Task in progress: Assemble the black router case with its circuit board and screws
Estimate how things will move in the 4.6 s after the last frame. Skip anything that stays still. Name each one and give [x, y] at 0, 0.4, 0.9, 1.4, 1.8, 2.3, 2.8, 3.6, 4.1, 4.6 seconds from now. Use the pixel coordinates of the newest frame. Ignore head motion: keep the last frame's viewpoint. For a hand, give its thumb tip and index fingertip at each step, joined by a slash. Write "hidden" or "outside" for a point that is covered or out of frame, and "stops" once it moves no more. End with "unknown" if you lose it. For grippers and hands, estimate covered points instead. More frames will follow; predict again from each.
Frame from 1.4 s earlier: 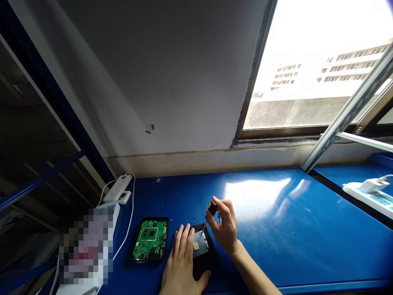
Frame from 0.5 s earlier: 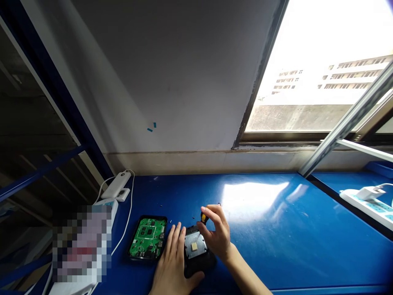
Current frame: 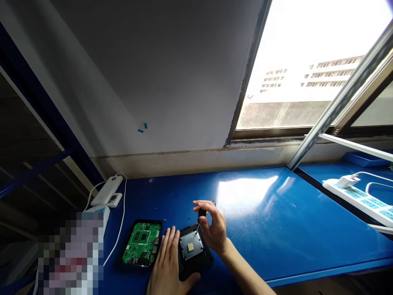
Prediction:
black and yellow screwdriver: [201, 217] [196, 220] [198, 219] [194, 222] [193, 223] [195, 218] [194, 220] [198, 219] [195, 220] [195, 221]
left hand: [189, 269]/[177, 231] [193, 270]/[178, 232] [193, 267]/[180, 232] [191, 260]/[180, 232] [191, 261]/[180, 231] [192, 264]/[181, 232] stops
right hand: [201, 214]/[198, 207] [197, 214]/[191, 210] [204, 210]/[196, 208] [193, 213]/[190, 212] [195, 216]/[190, 212] [199, 208]/[195, 204] [198, 212]/[194, 206] [204, 210]/[199, 205] [200, 211]/[194, 204] [200, 214]/[194, 207]

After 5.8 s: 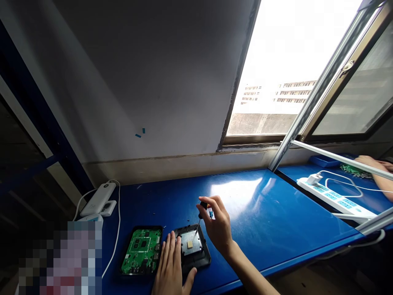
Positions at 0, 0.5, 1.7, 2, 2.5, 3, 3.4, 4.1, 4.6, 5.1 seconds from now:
black and yellow screwdriver: [201, 213] [200, 214] [200, 220] [200, 219] [194, 209] [189, 213] [199, 206] [203, 209] [208, 224] [208, 226]
right hand: [201, 206]/[199, 200] [204, 208]/[198, 201] [202, 213]/[196, 205] [201, 214]/[197, 205] [197, 209]/[196, 198] [192, 215]/[193, 209] [203, 201]/[206, 198] [208, 200]/[210, 194] [209, 223]/[209, 213] [208, 224]/[208, 215]

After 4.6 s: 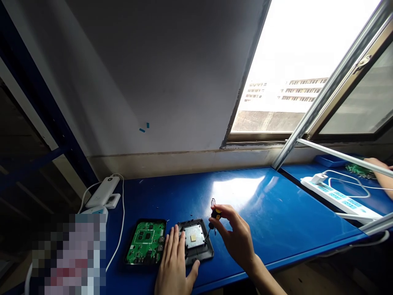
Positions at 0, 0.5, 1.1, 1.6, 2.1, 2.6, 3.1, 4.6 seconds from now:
right hand: [213, 218]/[214, 208] [213, 219]/[213, 210] [211, 220]/[210, 210] [212, 219]/[211, 210] [211, 220]/[211, 213] [207, 224]/[204, 218] [209, 220]/[206, 216] [215, 221]/[207, 212]

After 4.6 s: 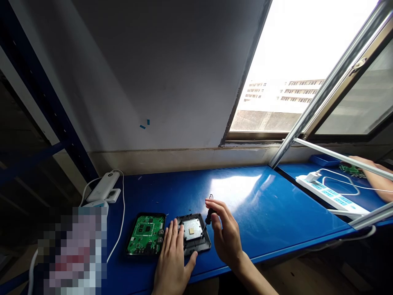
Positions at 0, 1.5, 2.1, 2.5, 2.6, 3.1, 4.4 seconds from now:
black and yellow screwdriver: [209, 217] [210, 219] [211, 218] [211, 219] [210, 219] [210, 207] [213, 210]
right hand: [213, 213]/[206, 205] [216, 215]/[208, 206] [211, 215]/[208, 208] [210, 217]/[208, 210] [212, 216]/[209, 209] [213, 206]/[213, 197] [215, 204]/[215, 194]

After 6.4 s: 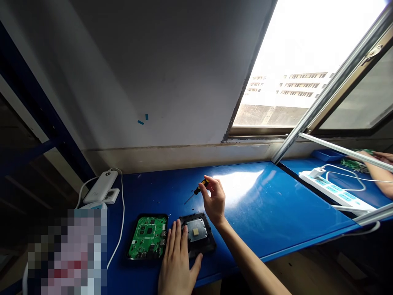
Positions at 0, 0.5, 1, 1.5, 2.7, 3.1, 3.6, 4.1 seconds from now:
black and yellow screwdriver: [198, 190] [202, 209] [197, 215] [194, 215] [190, 218] [191, 217] [191, 221] [190, 221]
right hand: [203, 185]/[205, 178] [203, 206]/[203, 196] [196, 214]/[196, 204] [194, 213]/[193, 203] [186, 217]/[183, 207] [187, 215]/[184, 204] [186, 219]/[184, 212] [187, 218]/[182, 211]

